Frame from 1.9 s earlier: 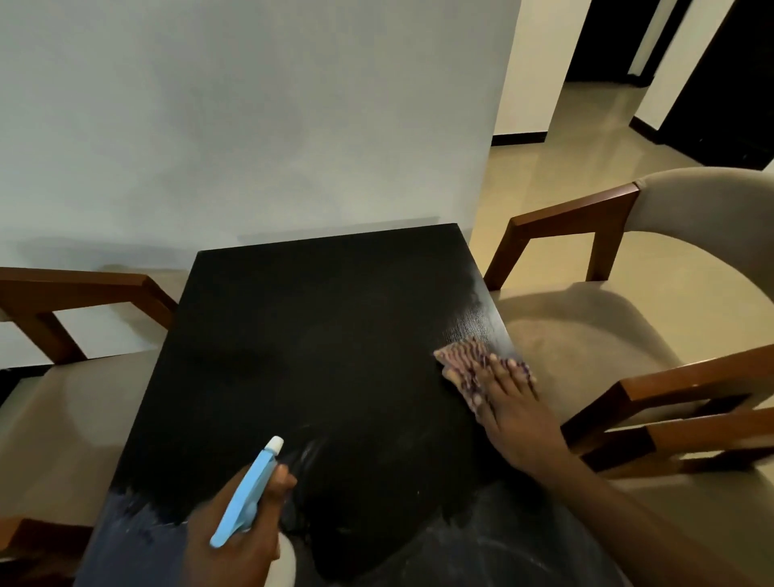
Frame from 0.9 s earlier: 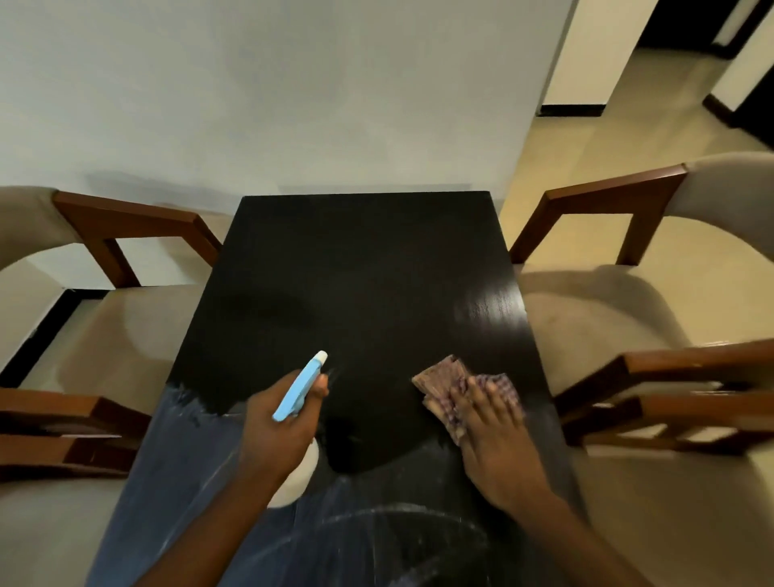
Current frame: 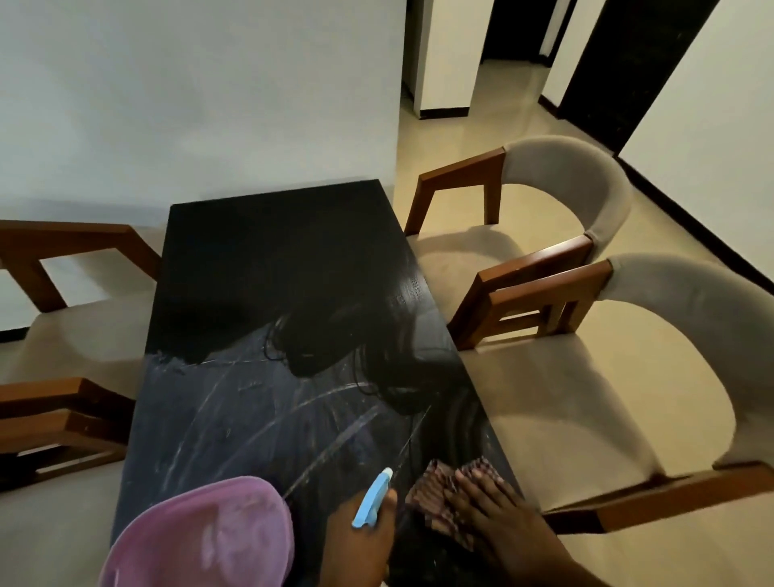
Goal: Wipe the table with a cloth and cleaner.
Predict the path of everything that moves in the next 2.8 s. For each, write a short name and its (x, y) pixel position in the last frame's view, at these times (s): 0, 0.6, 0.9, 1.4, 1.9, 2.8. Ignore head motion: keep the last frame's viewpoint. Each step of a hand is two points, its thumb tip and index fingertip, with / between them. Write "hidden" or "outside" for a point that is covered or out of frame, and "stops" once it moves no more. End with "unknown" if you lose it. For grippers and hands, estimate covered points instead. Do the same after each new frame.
white spray bottle with blue trigger head: (368, 533) outside outside outside outside outside
checkered cloth: (453, 496) (442, 552) (472, 439) (504, 489) (475, 546) (395, 390)
left hand: (397, 490)/(391, 534) outside outside outside outside (334, 512)/(340, 529)
right hand: (469, 523)/(455, 475) outside/(450, 553) (467, 467)/(464, 427) (490, 518)/(499, 476) (482, 582)/(471, 525) (382, 428)/(378, 393)

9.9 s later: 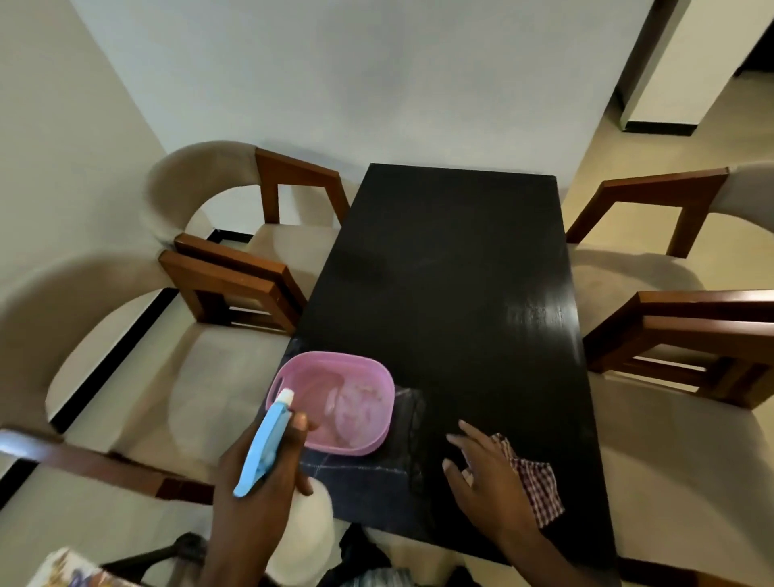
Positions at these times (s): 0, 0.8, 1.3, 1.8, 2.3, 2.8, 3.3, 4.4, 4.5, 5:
white spray bottle with blue trigger head: (284, 502) (344, 484) (349, 483) (348, 488) (348, 488) (348, 488) (348, 488) (315, 485) (287, 514) (233, 529)
checkered cloth: (525, 482) (507, 483) (507, 483) (507, 483) (507, 483) (507, 483) (507, 483) (501, 471) (493, 468) (483, 476)
pink plastic basket: (333, 402) (333, 402) (333, 402) (333, 402) (417, 347) (516, 360) (524, 362) stops
left hand: (306, 418)/(307, 416) (350, 452)/(346, 436) (368, 479)/(347, 433) (267, 420)/(254, 400) (368, 364)/(377, 351) (462, 377)/(471, 363) (447, 361)/(441, 349) (335, 452)/(333, 461) (314, 471)/(307, 482) (252, 491)/(240, 510)
right hand: (443, 464)/(445, 436) (385, 423)/(400, 413) (379, 419)/(380, 427) (385, 422)/(386, 411) (482, 373)/(482, 364) (585, 381)/(578, 374) (598, 396)/(595, 392) (478, 490)/(494, 456) (458, 486)/(474, 453) (462, 502)/(473, 464)

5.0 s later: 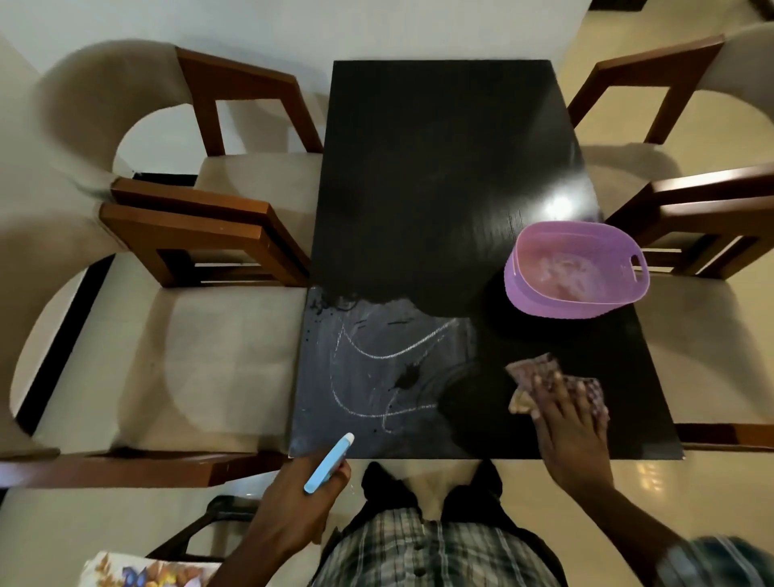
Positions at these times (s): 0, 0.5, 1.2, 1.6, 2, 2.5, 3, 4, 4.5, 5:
white spray bottle with blue trigger head: (316, 496) (301, 499) (304, 492) (297, 509) (273, 511) (271, 507) (268, 500) (333, 463) (445, 417) (536, 395)
checkered cloth: (553, 387) (380, 427) (457, 407) (369, 419) (406, 272) (313, 358) (306, 414) (555, 409) (555, 431) (550, 433)
left hand: (346, 461)/(337, 482) (331, 456)/(330, 469) (326, 449)/(323, 468) (318, 456)/(316, 469) (289, 454)/(289, 457) (283, 440)/(283, 453) (275, 434)/(275, 440) (360, 393)/(365, 408) (500, 375)/(493, 369) (605, 360)/(583, 338)
right hand: (540, 416)/(542, 379) (408, 451)/(384, 420) (464, 440)/(452, 400) (361, 471)/(351, 420) (391, 292)/(391, 266) (332, 366)/(304, 344) (321, 469)/(287, 444) (551, 441)/(550, 406) (574, 449)/(588, 399) (557, 437)/(553, 412)

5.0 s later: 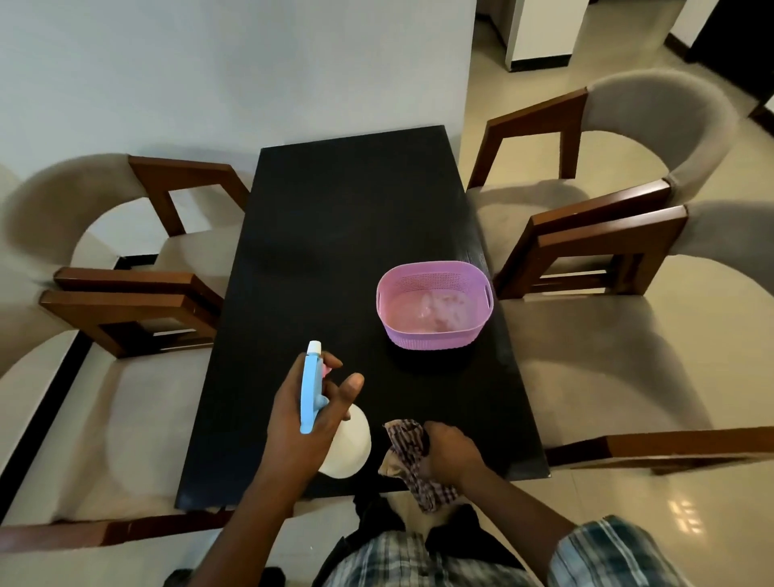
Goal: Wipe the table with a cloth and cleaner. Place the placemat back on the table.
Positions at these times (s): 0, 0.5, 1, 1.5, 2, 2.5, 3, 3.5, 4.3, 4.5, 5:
white spray bottle with blue trigger head: (331, 421) (362, 351) (401, 284) (404, 294) (405, 302) stops
checkered cloth: (417, 462) (450, 443) (481, 290) (458, 307) (444, 311) stops
left hand: (353, 382)/(339, 365) (389, 308)/(372, 292) (425, 248)/(411, 240) (425, 259)/(416, 256) (429, 276)/(415, 259) (383, 314)/(372, 273) (319, 403)/(315, 386) outside outside outside outside
right hand: (416, 464)/(422, 441) (450, 440)/(444, 416) (473, 284)/(484, 268) (440, 293)/(445, 288) (449, 300)/(449, 285) (462, 311)/(462, 303) (378, 381)/(370, 369) outside outside outside outside

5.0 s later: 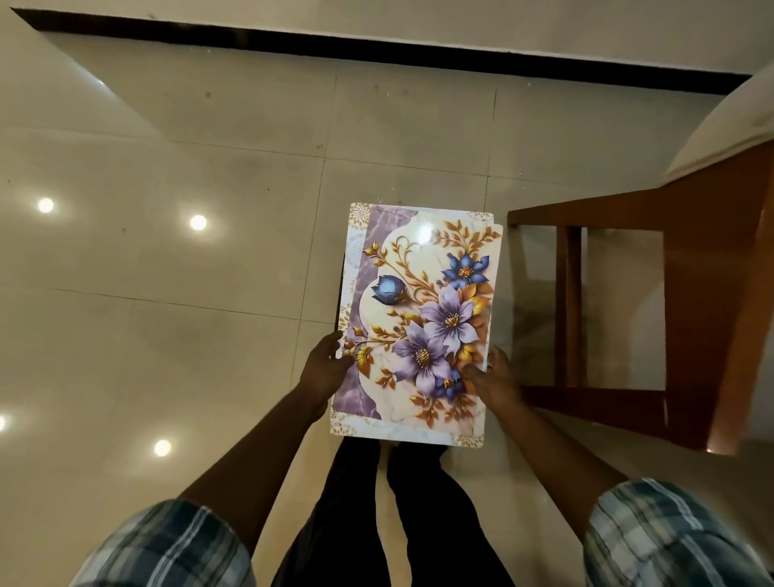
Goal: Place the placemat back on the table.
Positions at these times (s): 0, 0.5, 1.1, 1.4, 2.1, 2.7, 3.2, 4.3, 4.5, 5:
stack of floral placemats: (415, 323) (412, 334) (483, 368) (495, 396) outside outside outside outside stops
left hand: (356, 356)/(350, 338) (357, 372)/(342, 353) (354, 388)/(352, 384) (393, 381)/(393, 380) (663, 458)/(680, 449) outside outside outside outside outside
right hand: (465, 367)/(474, 355) (454, 365)/(453, 356) (538, 426)/(532, 410) (571, 480)/(561, 457) outside outside outside outside outside outside

